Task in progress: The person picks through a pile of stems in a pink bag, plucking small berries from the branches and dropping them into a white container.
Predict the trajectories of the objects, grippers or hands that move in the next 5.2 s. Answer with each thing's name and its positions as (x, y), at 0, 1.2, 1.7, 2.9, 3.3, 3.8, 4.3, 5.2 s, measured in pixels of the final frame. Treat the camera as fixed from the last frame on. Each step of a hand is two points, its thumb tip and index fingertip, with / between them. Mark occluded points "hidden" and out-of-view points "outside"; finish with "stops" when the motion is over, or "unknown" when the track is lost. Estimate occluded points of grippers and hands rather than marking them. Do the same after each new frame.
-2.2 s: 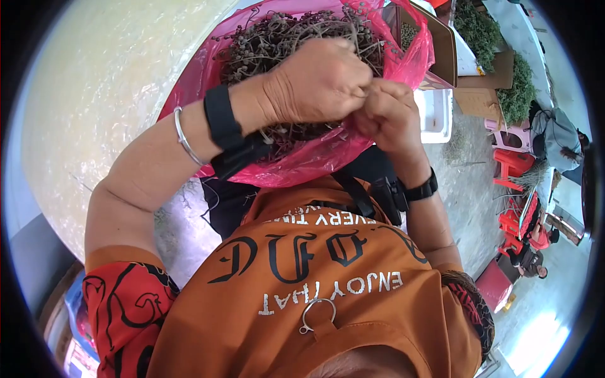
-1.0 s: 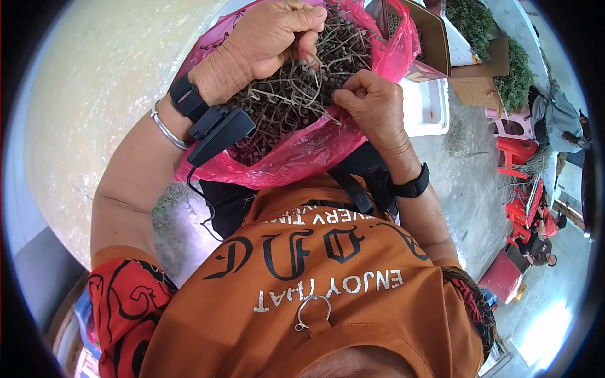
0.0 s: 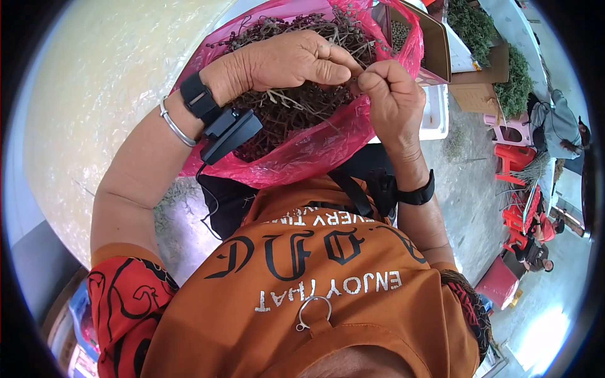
thin grey-green stem sprig: (355, 76) (350, 81) (342, 65) (340, 73) (347, 76) (343, 68) (335, 80) (325, 60)
left hand: (343, 85)/(356, 79) (344, 83)/(341, 82) (344, 65)/(340, 69) (347, 92)/(341, 87) (343, 89)/(329, 89) (359, 93)/(342, 92) (340, 108)/(326, 91) (325, 98)/(317, 91)
right hand: (360, 75)/(362, 78) (354, 91)/(367, 103) (415, 87)/(409, 110) (344, 93)/(353, 85) (343, 94)/(349, 93) (396, 83)/(390, 87) (336, 88)/(339, 98) (343, 131)/(359, 143)

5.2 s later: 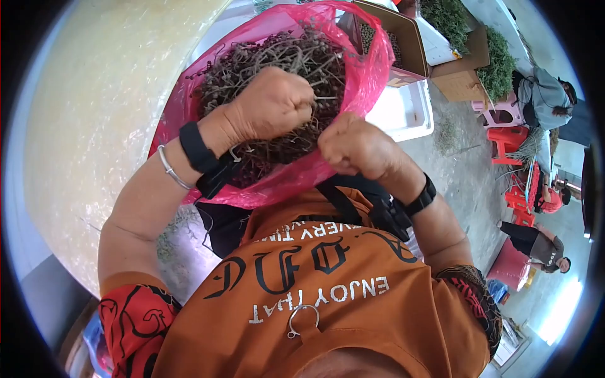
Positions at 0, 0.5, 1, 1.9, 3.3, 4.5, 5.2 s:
thin grey-green stem sprig: (302, 77) (294, 66) (294, 39) (282, 40) (266, 3) (328, 89) hidden
left hand: (308, 113)/(299, 108) (317, 86)/(311, 93) (318, 56)/(312, 67) (307, 49)/(294, 69) outside/(269, 38) (332, 106)/(325, 104) (321, 87)/(293, 87)
right hand: (329, 143)/(345, 153) (426, 19)/(423, 22) (420, 33)/(418, 22) (427, 36)/(419, 30) (346, 143)/(349, 128) (339, 75)/(332, 74) (356, 115)/(354, 109)

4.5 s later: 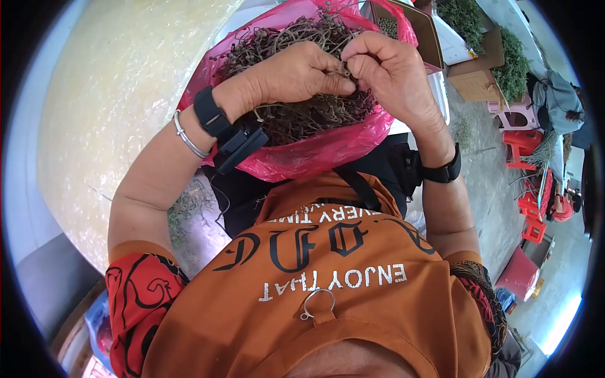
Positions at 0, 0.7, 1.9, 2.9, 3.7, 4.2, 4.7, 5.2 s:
thin grey-green stem sprig: (344, 72) hidden hidden (337, 71) (329, 62) (338, 70) (323, 50) (307, 31)
left hand: (348, 88)/(341, 87) (338, 69)/(311, 68) (325, 63)/(313, 57) (346, 67)/(334, 78) (338, 49)/(334, 58) (339, 74)/(328, 79) (330, 58)/(315, 57) (332, 35)/(327, 50)
right hand: (355, 58)/(349, 57) (371, 92)/(370, 87) (361, 115)/(387, 128) (347, 74)/(342, 86) (340, 67)/(334, 77) (339, 83)/(344, 93) (355, 94)/(368, 108) (350, 71)/(348, 85)

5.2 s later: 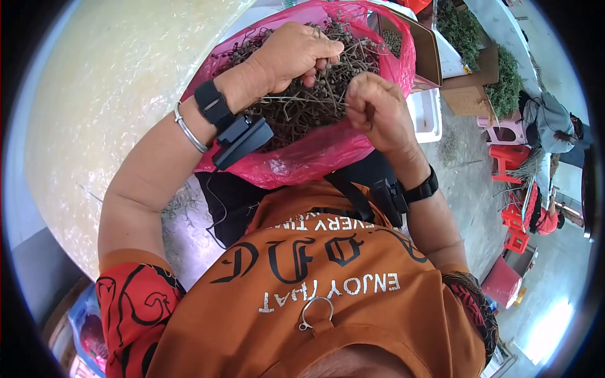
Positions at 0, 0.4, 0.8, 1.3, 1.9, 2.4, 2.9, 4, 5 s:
thin grey-green stem sprig: (320, 38) (340, 71) (350, 84) (319, 57) (321, 70) (345, 84) (311, 32) (357, 73) (344, 68)
left hand: (344, 45)/(337, 59) (344, 61)/(339, 67) (352, 82)/(340, 82) (332, 44)/(318, 57) (341, 52)/(337, 60) (351, 84)/(345, 81) (329, 54)/(318, 57) (359, 77)/(348, 75) (356, 95)/(340, 96)
right hand: (359, 83)/(356, 98) (339, 76)/(345, 78) (348, 99)/(352, 114) (394, 100)/(394, 101) (327, 86)/(328, 94) (364, 79)/(362, 89) (379, 114)/(376, 124) (359, 78)/(362, 70) (395, 89)/(390, 91)

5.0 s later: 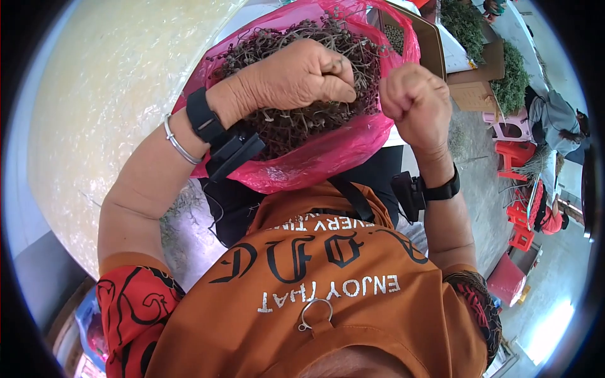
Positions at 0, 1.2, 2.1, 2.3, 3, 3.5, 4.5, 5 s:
thin grey-green stem sprig: (340, 66) (342, 87) (343, 84) (347, 87) (354, 94) (344, 73) (322, 40) (326, 55)
left hand: (353, 95)/(337, 95) (345, 96)/(338, 96) (337, 87)/(335, 89) (329, 99)/(326, 98) (341, 88)/(333, 83) (346, 91)/(337, 88) (335, 40)/(323, 57) (339, 42)/(333, 57)
right hand: (394, 88)/(389, 90) (348, 98)/(353, 89) (349, 88)/(357, 87) (345, 102)/(350, 101) (357, 99)/(360, 106) (347, 87)/(353, 84) (410, 73)/(407, 77) (337, 92)/(331, 77)

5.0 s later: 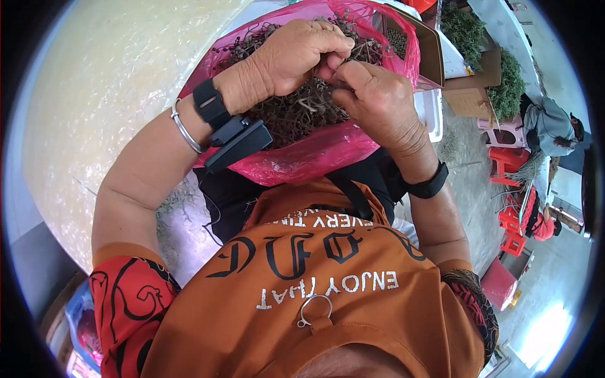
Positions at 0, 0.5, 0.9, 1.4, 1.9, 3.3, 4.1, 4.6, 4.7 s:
thin grey-green stem sprig: (335, 53) (350, 60) (359, 62) (335, 29) (344, 51) (307, 22) (309, 29) (353, 71) (346, 67)
left hand: (349, 41)/(342, 56) (363, 72)/(368, 71) (352, 68)/(350, 76) (345, 53)/(340, 64) (347, 66)/(342, 73) (327, 38)/(323, 51) (331, 38)/(329, 49) (356, 86)/(354, 87) (351, 80)/(348, 84)
right hand: (343, 90)/(339, 74) (359, 67)/(362, 70) (364, 60)/(368, 64) (490, 143)/(483, 144) (353, 65)/(354, 71) (360, 91)/(350, 84) (320, 86)/(326, 81) (371, 64)/(366, 62) (367, 65)/(360, 60)

